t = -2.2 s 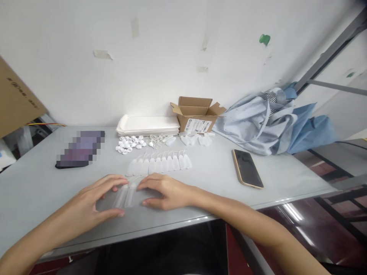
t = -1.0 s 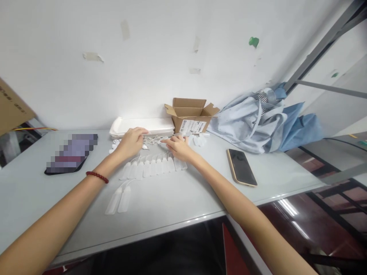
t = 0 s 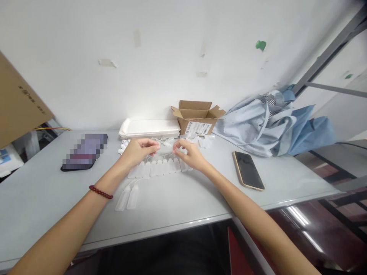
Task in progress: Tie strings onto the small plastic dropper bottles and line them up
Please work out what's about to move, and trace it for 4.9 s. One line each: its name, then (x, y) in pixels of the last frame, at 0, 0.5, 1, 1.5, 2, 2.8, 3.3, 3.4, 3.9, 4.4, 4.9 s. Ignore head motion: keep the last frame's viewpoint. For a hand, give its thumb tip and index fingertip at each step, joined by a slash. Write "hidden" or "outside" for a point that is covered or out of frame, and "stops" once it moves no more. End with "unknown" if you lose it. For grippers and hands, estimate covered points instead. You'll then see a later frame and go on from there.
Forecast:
small translucent dropper bottle: (169, 150) (169, 151) (168, 154) (168, 154) (169, 155) (165, 153) (165, 157) (166, 159) (146, 189) (142, 200) (141, 197)
short white string: (159, 144) (163, 147) (165, 150) (165, 149) (168, 148) (165, 143) (169, 146) (170, 147) hidden hidden hidden
left hand: (162, 147)/(159, 148) (165, 148)/(163, 151) (166, 150)/(165, 150) (166, 150)/(165, 149) (167, 153)/(167, 152) (165, 151)/(166, 145) (169, 161)/(174, 151) (169, 161)/(174, 152) (146, 197)/(151, 180) (135, 209)/(146, 192) (139, 206)/(146, 188)
right hand: (174, 151)/(173, 151) (173, 155)/(173, 156) (174, 157)/(171, 160) (172, 157)/(171, 159) (169, 159)/(166, 149) (167, 157)/(169, 148) (167, 156)/(171, 149) (165, 157)/(171, 150) (151, 188)/(152, 182) (150, 204)/(145, 194) (150, 203)/(144, 192)

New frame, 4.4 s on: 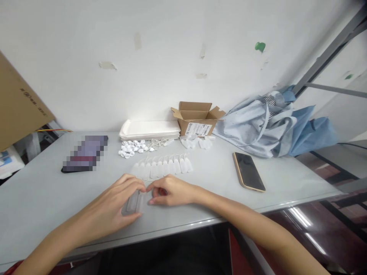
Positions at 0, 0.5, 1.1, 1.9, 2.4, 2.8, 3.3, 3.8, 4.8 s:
small translucent dropper bottle: hidden hidden hidden hidden hidden (187, 147) (169, 150) (168, 151) (168, 154)
short white string: hidden hidden hidden hidden (152, 146) (153, 141) (162, 146) stops
left hand: (135, 210)/(145, 193) (139, 208)/(146, 190) (149, 147)/(155, 147) (145, 149)/(153, 148) (149, 150)/(150, 150) (153, 145)/(155, 142) (162, 151)/(163, 150) (162, 151)/(162, 153) (166, 151)/(164, 151)
right hand: (149, 206)/(144, 196) (150, 205)/(144, 193) (186, 147)/(182, 145) (186, 149)/(183, 148) (188, 149)/(183, 149) (184, 147)/(182, 146) (177, 151)/(176, 148) (175, 153)/(173, 150) (172, 156)/(172, 153)

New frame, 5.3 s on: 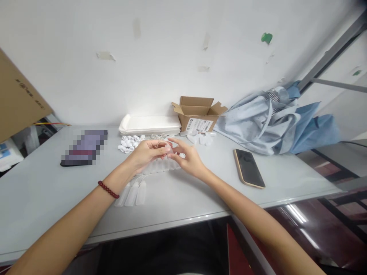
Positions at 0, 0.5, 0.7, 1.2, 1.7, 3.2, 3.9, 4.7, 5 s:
small translucent dropper bottle: (170, 150) (171, 146) (171, 148) (171, 150) (170, 151) (149, 192) stops
left hand: (171, 149)/(171, 149) (168, 146)/(169, 144) (168, 144)/(168, 143) (170, 146)/(169, 145) (171, 145)/(168, 145) (150, 205)/(154, 187) (249, 209)/(232, 205) (243, 226)/(235, 208) (202, 156)/(197, 160)
right hand: (169, 155)/(167, 140) (171, 149)/(170, 142) (172, 148)/(170, 142) (172, 150)/(168, 143) (168, 152)/(169, 147) (154, 195)/(160, 197) outside outside (189, 209)/(174, 207)

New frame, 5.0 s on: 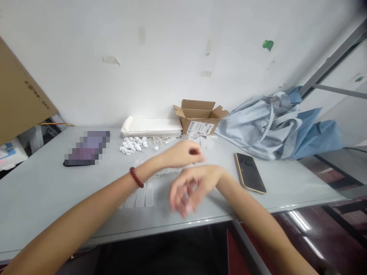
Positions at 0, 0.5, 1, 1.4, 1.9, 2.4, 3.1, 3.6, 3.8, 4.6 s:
small translucent dropper bottle: hidden hidden hidden (179, 146) (167, 147) (168, 148) (170, 149) (166, 153) (164, 163) (157, 196)
short white string: hidden hidden (153, 134) (154, 138) (165, 139) (168, 139) (171, 140) (172, 143) hidden hidden
left hand: (202, 160)/(197, 164) (151, 143)/(152, 146) (149, 134)/(149, 134) (151, 141)/(153, 143) (162, 141)/(164, 140) (165, 144)/(168, 143) (165, 146)/(172, 144) (172, 161)/(174, 148) (165, 171)/(168, 159) (153, 206)/(157, 194)
right hand: (189, 213)/(174, 211) (176, 142)/(168, 139) (177, 142)/(175, 138) (182, 148)/(179, 146) (173, 153)/(169, 144) (171, 152)/(169, 142) (171, 148)/(172, 143) (169, 152)/(171, 148) (167, 161)/(167, 160) (170, 190)/(167, 196)

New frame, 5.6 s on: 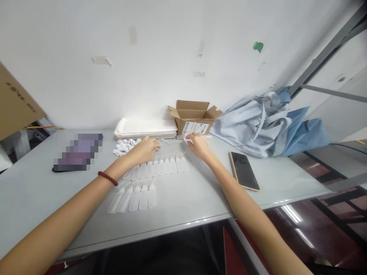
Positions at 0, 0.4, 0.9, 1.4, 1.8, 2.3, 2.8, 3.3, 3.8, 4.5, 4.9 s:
small translucent dropper bottle: hidden hidden (186, 142) (180, 143) (172, 144) (162, 149) (164, 150) (163, 152) (161, 190) (159, 196) (160, 196)
short white string: hidden (155, 139) (147, 129) (149, 128) (155, 134) (163, 140) (166, 142) (164, 140) hidden hidden (158, 181)
left hand: (155, 148)/(161, 151) (148, 144)/(157, 142) (141, 137)/(150, 130) (143, 134)/(151, 129) (149, 138)/(156, 136) (157, 145)/(160, 144) (158, 147)/(165, 144) (169, 159)/(170, 145) (161, 200)/(167, 185) (157, 206)/(162, 194) (151, 150)/(155, 150)
right hand: (190, 141)/(186, 139) (189, 145)/(185, 141) (191, 146)/(188, 141) (185, 147)/(181, 140) (175, 150)/(173, 142) (166, 154)/(164, 144) (167, 154)/(163, 144) (166, 152)/(166, 147) (168, 192)/(173, 192) (167, 202)/(168, 200) (178, 145)/(177, 148)

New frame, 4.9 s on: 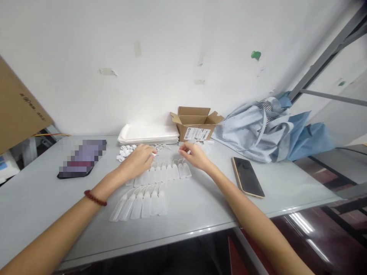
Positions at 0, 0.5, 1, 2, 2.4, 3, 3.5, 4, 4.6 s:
small translucent dropper bottle: hidden hidden hidden (167, 158) (168, 159) (169, 160) (167, 159) (167, 159) (167, 167)
short white string: hidden hidden (152, 145) (157, 148) (165, 148) (161, 148) (162, 149) (164, 150) (171, 155)
left hand: (153, 156)/(158, 156) (148, 153)/(153, 155) (150, 148)/(152, 148) (161, 154)/(162, 153) (165, 155)/(166, 153) (167, 156)/(167, 155) (166, 158)/(167, 156) (165, 155)/(168, 162) (171, 173)/(177, 159)
right hand: (181, 151)/(179, 154) (188, 150)/(184, 144) (186, 150)/(181, 146) (167, 162)/(164, 155) (166, 163)/(164, 154) (162, 168)/(164, 156) (160, 170)/(164, 150) (164, 164)/(164, 153) (165, 162)/(172, 159)

